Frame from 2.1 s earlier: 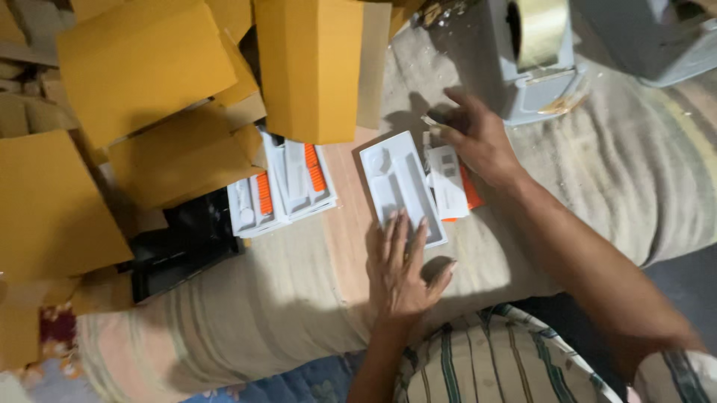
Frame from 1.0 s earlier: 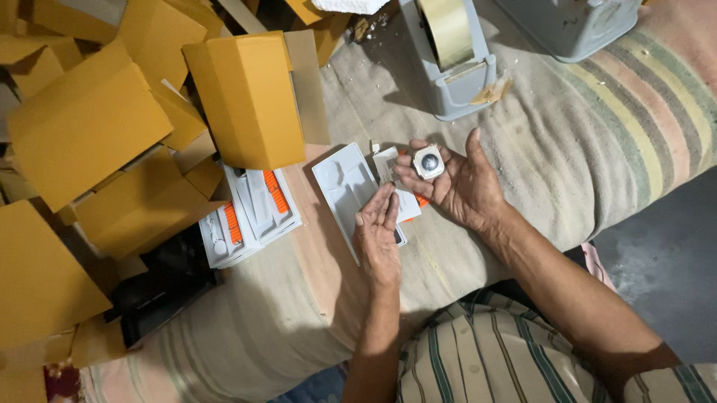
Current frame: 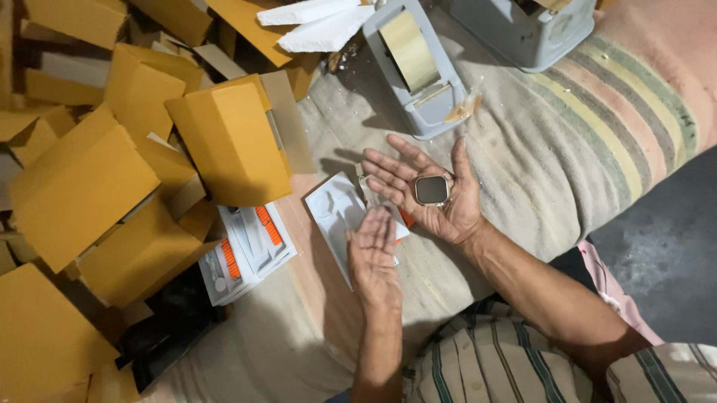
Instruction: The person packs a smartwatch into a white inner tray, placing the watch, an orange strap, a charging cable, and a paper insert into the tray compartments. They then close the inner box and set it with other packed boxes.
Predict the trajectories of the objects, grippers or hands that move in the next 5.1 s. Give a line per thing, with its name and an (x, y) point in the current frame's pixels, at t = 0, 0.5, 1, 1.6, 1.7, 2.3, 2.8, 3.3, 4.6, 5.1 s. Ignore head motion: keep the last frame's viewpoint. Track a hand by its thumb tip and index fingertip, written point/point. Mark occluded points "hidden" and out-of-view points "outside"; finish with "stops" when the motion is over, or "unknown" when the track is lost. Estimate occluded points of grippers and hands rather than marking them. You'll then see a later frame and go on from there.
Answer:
smartwatch body: (431, 189) (394, 205) (391, 197) (400, 196) (397, 197) (410, 197) (414, 206) (416, 202) (333, 242) (325, 205)
white inner box tray: (343, 224) (343, 224) (343, 224) (343, 224) (343, 224) (343, 224) (343, 224) (343, 224) (343, 224) (358, 239)
left hand: (347, 234)/(375, 209) (331, 201)/(384, 172) (326, 192)/(381, 158) (344, 194)/(386, 163) (345, 197)/(377, 165) (322, 247)/(365, 196) (340, 265)/(380, 227) (358, 260)/(388, 226) (341, 263)/(321, 234) (323, 224)/(306, 208)
right hand: (466, 135)/(388, 138) (469, 168)/(432, 144) (493, 213)/(467, 200) (437, 203)/(390, 183) (450, 182)/(392, 178) (477, 150)/(397, 169) (454, 155)/(398, 183) (456, 153)/(403, 181) (382, 274)/(379, 244) (388, 295)/(389, 276)

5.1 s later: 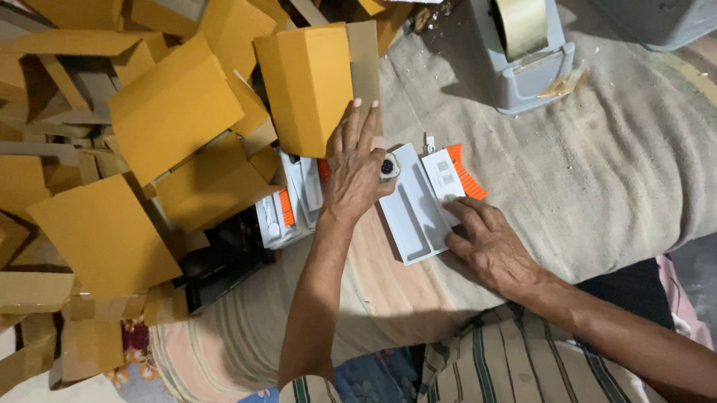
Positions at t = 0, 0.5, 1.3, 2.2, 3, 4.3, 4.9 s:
strip of clear tape: hidden hidden hidden hidden (537, 26) (561, 82) (566, 95)
left hand: (391, 182)/(378, 163) (387, 188)/(376, 174) (403, 202)/(391, 176) (485, 46)/(477, 73) outside/(506, 3) (561, 53)/(559, 58) (562, 71)/(548, 94)
right hand: (448, 259)/(453, 240) (448, 258)/(451, 241) (446, 259)/(448, 241) (574, 22)/(579, 18) (562, 12)/(568, 17) (576, 99)/(579, 98) (575, 108)/(603, 95)

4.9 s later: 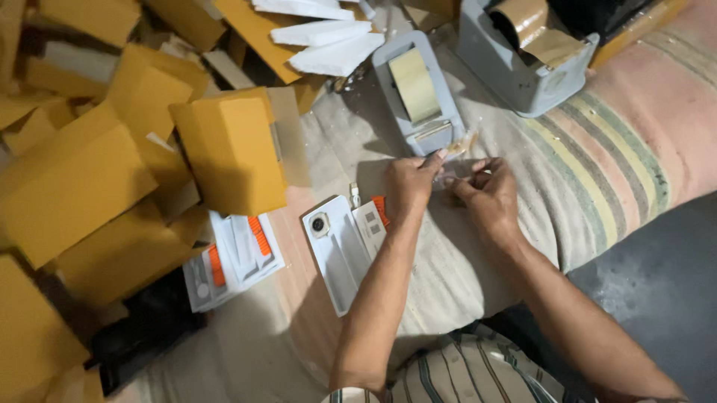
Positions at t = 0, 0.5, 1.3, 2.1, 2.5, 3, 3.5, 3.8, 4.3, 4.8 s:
strip of clear tape: (448, 170) (403, 249) (327, 316) (321, 259) (282, 249) (276, 246) (282, 239) (281, 236) stops
left hand: (441, 152)/(436, 167) (388, 267)/(388, 248) (298, 332)/(298, 290) (319, 294)/(305, 277) (295, 306)/(279, 290) (276, 301)/(247, 288) (282, 291)/(253, 277) (281, 288)/(250, 272) (282, 283)/(247, 264) (298, 253)/(262, 234)
right hand: (455, 182)/(475, 170) (427, 243)/(418, 241) (356, 308)/(353, 307) (335, 258)/(346, 260) (295, 245)/(305, 243) (285, 238)/(296, 236) (292, 232)/(302, 231) (291, 229)/(300, 227) stops

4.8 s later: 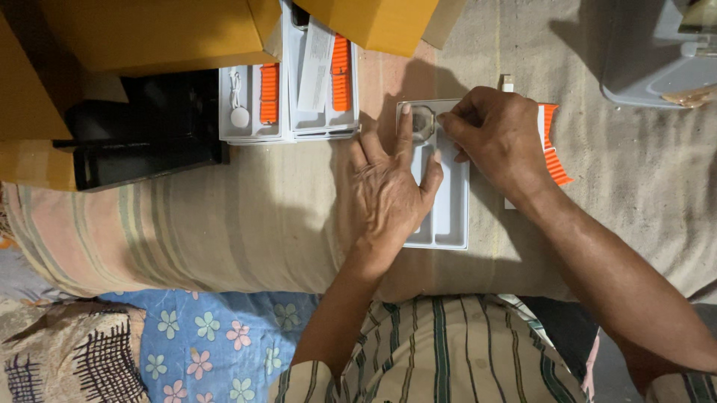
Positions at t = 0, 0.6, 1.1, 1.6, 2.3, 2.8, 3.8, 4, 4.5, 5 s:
left hand: (436, 159)/(400, 108) (433, 150)/(401, 100) (432, 150)/(420, 107) (432, 151)/(400, 105) (446, 171)/(399, 128) (446, 188)/(396, 144) (470, 166)/(435, 113) (471, 165)/(434, 111) (475, 174)/(444, 109) (479, 191)/(444, 110)
right hand: (445, 118)/(453, 122) (446, 114)/(455, 117) (447, 122)/(473, 90) (450, 122)/(474, 94) (450, 124)/(472, 97) (447, 125)/(473, 99) (453, 123)/(478, 100) (454, 121)/(479, 100) (483, 99)/(486, 97) (499, 121)/(499, 119)

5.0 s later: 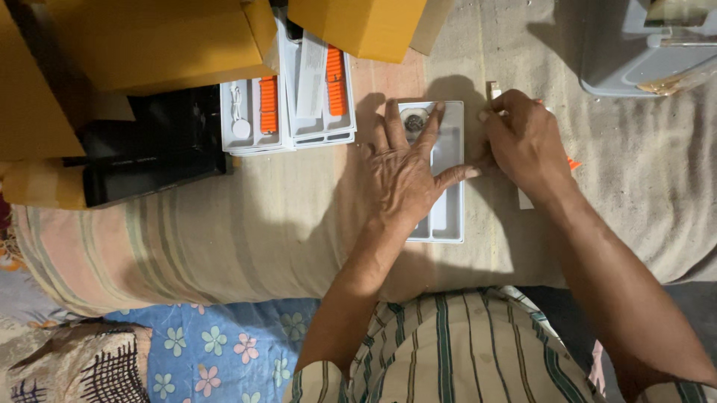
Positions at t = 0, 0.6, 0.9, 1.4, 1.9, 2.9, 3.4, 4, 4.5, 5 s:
white inner box tray: (439, 171) (450, 175) (448, 181) (428, 183) (413, 173) (436, 166) (424, 185) (427, 206) (420, 204) (419, 211)
left hand: (477, 180)/(439, 108) (482, 181)/(458, 114) (479, 197)/(455, 124) (440, 225)/(387, 161) (438, 220)/(387, 158) (444, 246)/(407, 201) (408, 166)/(376, 128) (391, 180)/(375, 138) (396, 179)/(373, 140) (389, 182)/(369, 145)
right hand: (491, 113)/(491, 112) (512, 124)/(506, 126) (513, 127)/(507, 126) (459, 137)/(454, 80) (440, 135)/(400, 98) (452, 206)/(468, 146) (443, 182)/(448, 126) (442, 201)/(448, 131) (436, 188)/(462, 124) (448, 199)/(457, 138)

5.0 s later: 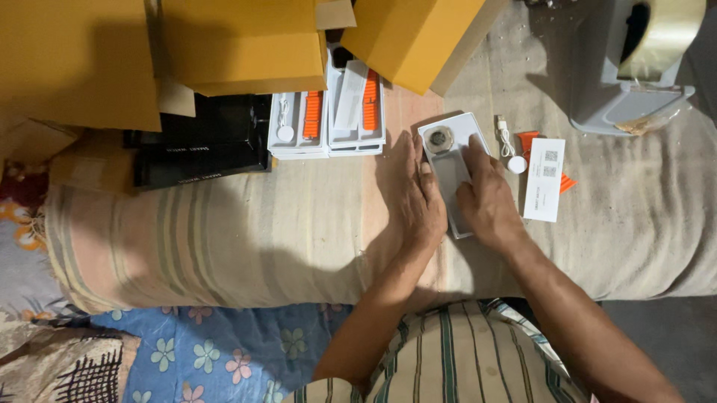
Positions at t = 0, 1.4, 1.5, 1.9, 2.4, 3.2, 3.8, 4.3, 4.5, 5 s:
white inner box tray: (457, 172) (462, 170) (464, 171) (457, 170) (456, 174) (468, 176) (458, 174) (456, 166) (462, 164) (471, 166)
left hand: (424, 164)/(408, 135) (403, 169)/(387, 140) (400, 169)/(387, 139) (396, 165)/(385, 140) (402, 165)/(390, 140) (419, 165)/(403, 139) (422, 163)/(414, 138) (424, 164)/(416, 138) (449, 213)/(432, 174) (470, 239)/(465, 210)
right hand: (469, 189)/(478, 139) (413, 164)/(422, 121) (413, 170)/(423, 124) (444, 186)/(454, 182) (452, 178)/(472, 175) (476, 162)/(489, 168) (463, 165)/(477, 168) (486, 157)/(488, 147) (509, 196)/(518, 173) (500, 227)/(505, 211)

